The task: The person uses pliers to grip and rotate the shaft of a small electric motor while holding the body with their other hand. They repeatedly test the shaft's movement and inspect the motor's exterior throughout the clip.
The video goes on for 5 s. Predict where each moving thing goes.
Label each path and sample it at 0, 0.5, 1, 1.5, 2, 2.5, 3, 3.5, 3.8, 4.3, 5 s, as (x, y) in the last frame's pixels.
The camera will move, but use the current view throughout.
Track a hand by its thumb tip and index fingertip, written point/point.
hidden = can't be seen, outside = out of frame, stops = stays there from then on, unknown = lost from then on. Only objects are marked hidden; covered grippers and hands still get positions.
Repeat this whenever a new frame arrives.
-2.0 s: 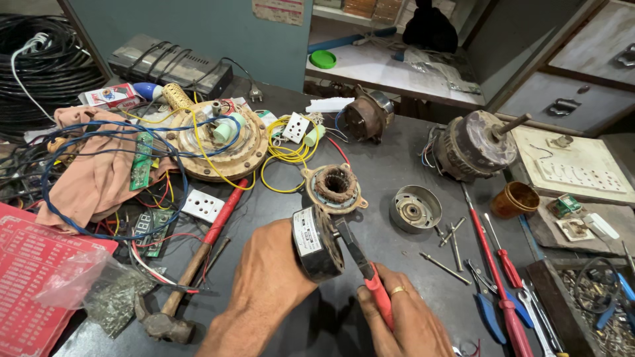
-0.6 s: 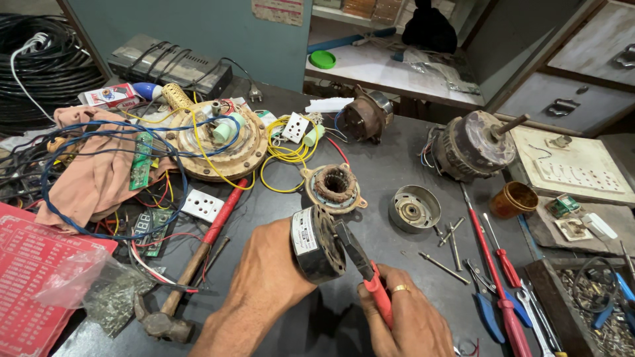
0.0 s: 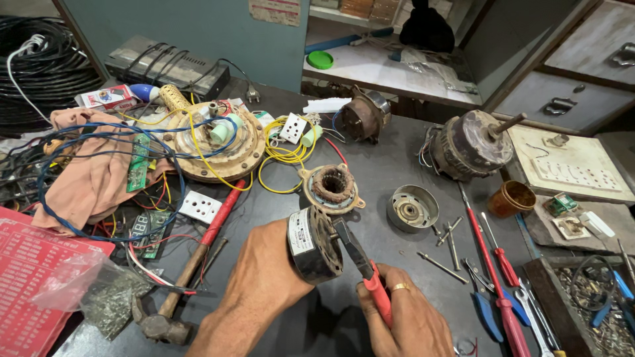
small black electric motor with white label: (315, 245) (317, 247) (311, 266) (310, 269) (296, 260) (310, 246) (296, 305) (337, 238) (296, 309) (317, 279) (330, 284)
red-handled pliers: (370, 278) (369, 279) (368, 294) (367, 303) (359, 299) (361, 291) (377, 322) (372, 285) (368, 326) (409, 267) (386, 268)
left hand: (329, 260)/(314, 237) (328, 270)/(315, 243) (316, 314)/(323, 292) (318, 300)/(282, 265) (285, 312)/(291, 278) (306, 273)/(293, 257) (279, 300)/(289, 274) (317, 240)/(318, 235) (296, 309)/(306, 284) (337, 304)/(319, 272) (340, 301)/(323, 272)
right hand: (358, 287)/(373, 263) (358, 288)/(373, 272) (360, 304)/(364, 281) (356, 310)/(356, 300) (354, 323)/(375, 279) (346, 310)/(360, 288) (377, 342)/(370, 301) (354, 334)/(354, 305) (362, 340)/(357, 298) (403, 291)/(422, 278) (367, 289)/(357, 272)

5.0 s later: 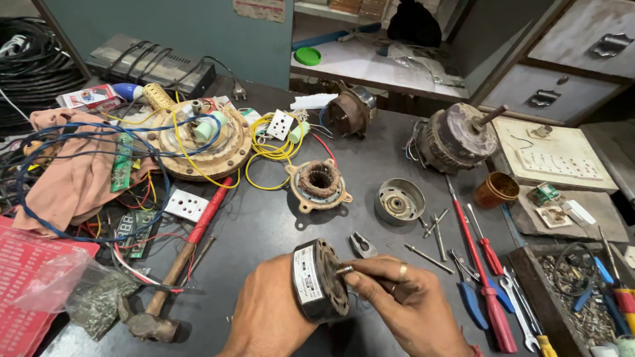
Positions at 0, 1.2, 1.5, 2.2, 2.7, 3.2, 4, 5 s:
small black electric motor with white label: (319, 281) (310, 268) (314, 265) (311, 268) (311, 273) (312, 276) (321, 283) (317, 284)
left hand: (329, 297)/(312, 269) (315, 276)/(308, 249) (319, 273)/(310, 250) (316, 277)/(304, 257) (315, 281)/(305, 264) (312, 287)/(302, 268) (297, 293)/(306, 263) (314, 297)/(308, 268)
right hand: (356, 285)/(346, 268) (451, 216)/(467, 203) (486, 183)/(521, 174) (480, 180)/(518, 172) (352, 313)/(344, 263) (358, 305)/(351, 271) (376, 315)/(354, 289) (348, 298)/(347, 270)

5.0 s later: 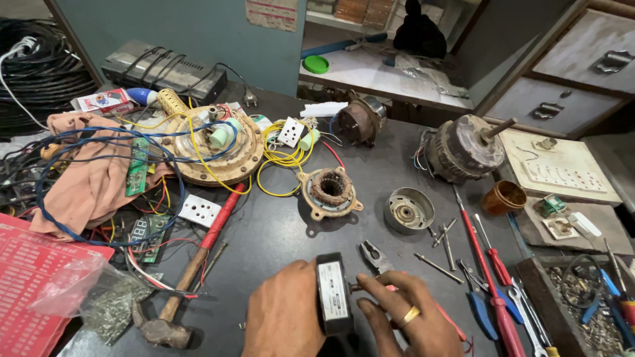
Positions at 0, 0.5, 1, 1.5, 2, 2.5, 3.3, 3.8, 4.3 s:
small black electric motor with white label: (334, 294) (346, 302) (371, 320) (368, 326) (382, 332) (389, 335) (386, 330) (362, 297) (359, 281)
left hand: (331, 306)/(325, 277) (336, 310)/(335, 288) (343, 325)/(347, 298) (344, 329)/(344, 307) (352, 354)/(352, 318) (352, 343)/(348, 319) (353, 353)/(357, 319) (366, 320)/(348, 269) (377, 315)/(364, 254)
right hand: (365, 308)/(364, 280) (357, 338)/(375, 261) (353, 354)/(363, 278) (343, 353)/(352, 287) (350, 355)/(364, 291) outside/(369, 291) (365, 349)/(376, 294) (392, 345)/(410, 248) (379, 297)/(368, 271)

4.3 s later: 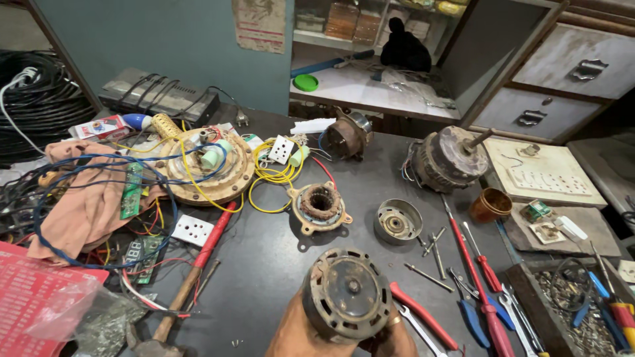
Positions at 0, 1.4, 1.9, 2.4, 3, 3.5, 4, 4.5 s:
small black electric motor with white label: (347, 295) (358, 275) (372, 309) (357, 292) (356, 298) (328, 284) (336, 290) (356, 306)
left hand: (363, 328)/(350, 268) (388, 304)/(369, 251) (396, 330)/(391, 284) (378, 289)/(373, 280) (374, 291)/(370, 287) (353, 273)/(350, 266) (337, 255)/(345, 255) (381, 296)/(378, 283)
right hand: (369, 310)/(358, 284) (350, 323)/(358, 292) (362, 344)/(360, 323) (351, 329)/(347, 341) (345, 334)/(343, 339) (362, 301)/(341, 314) (346, 312)/(356, 289) (388, 289)/(362, 332)

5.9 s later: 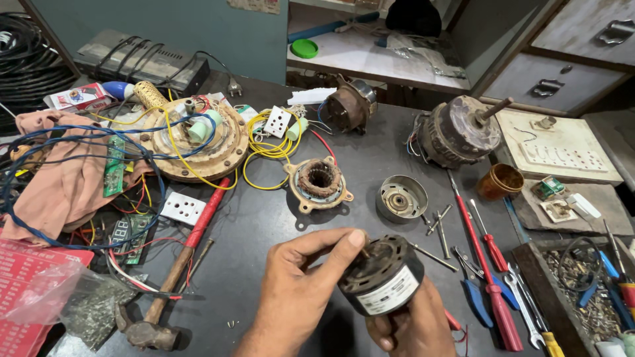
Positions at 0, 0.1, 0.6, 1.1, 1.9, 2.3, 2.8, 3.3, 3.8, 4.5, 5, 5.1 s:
small black electric motor with white label: (381, 276) (385, 277) (386, 279) (387, 283) (386, 286) (392, 283) (346, 261) (339, 253) (311, 248) (302, 243) (305, 248) (308, 249)
red-handled pliers: (451, 320) (451, 320) (451, 320) (451, 320) (451, 320) (451, 320) (451, 320) (451, 320) (385, 272) (417, 249) (374, 272) (375, 272)
left hand: (357, 241)/(365, 239) (357, 243)/(370, 242) (358, 244)/(377, 243) (362, 245)/(379, 246) (360, 244)/(379, 251) (377, 261)/(376, 237) (390, 289)/(322, 207) (386, 284)/(368, 265) (338, 262)/(313, 244) (319, 247)/(294, 229) (323, 253)/(297, 231) (326, 253)/(300, 230)
right hand: (408, 264)/(368, 259) (412, 262)/(369, 257) (413, 263)/(374, 264) (407, 271)/(360, 282) (407, 274)/(360, 291) (404, 272)/(366, 295) (378, 284)/(351, 265) (375, 285)/(349, 267) (387, 288)/(416, 259) (402, 268)/(410, 272) (362, 283)/(375, 244) (363, 282)/(377, 242)

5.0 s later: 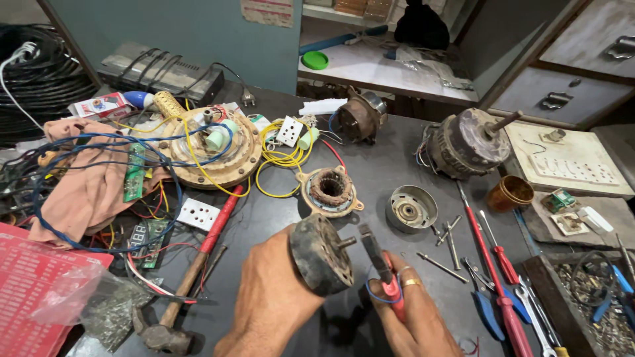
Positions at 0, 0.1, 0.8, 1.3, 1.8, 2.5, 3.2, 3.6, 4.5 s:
small black electric motor with white label: (320, 255) (323, 256) (301, 248) (312, 250) (326, 260) (330, 264) (335, 269) (331, 275) (335, 262)
red-handled pliers: (388, 281) (390, 281) (420, 262) (384, 283) (384, 281) (392, 281) (391, 292) (386, 295) (385, 293)
left hand: (338, 260)/(312, 239) (341, 260)/(315, 238) (313, 249)/(291, 232) (322, 259)/(298, 239) (342, 271)/(326, 243) (348, 281)/(334, 243) (346, 290)/(328, 255) (348, 310)/(329, 277) (345, 272)/(318, 252)
right hand: (373, 293)/(387, 254) (375, 291)/(389, 252) (445, 290)/(432, 234) (375, 293)/(384, 262) (375, 288)/(387, 249) (387, 289)/(399, 247) (380, 302)/(385, 278) (382, 314)/(380, 290) (363, 315)/(376, 304)

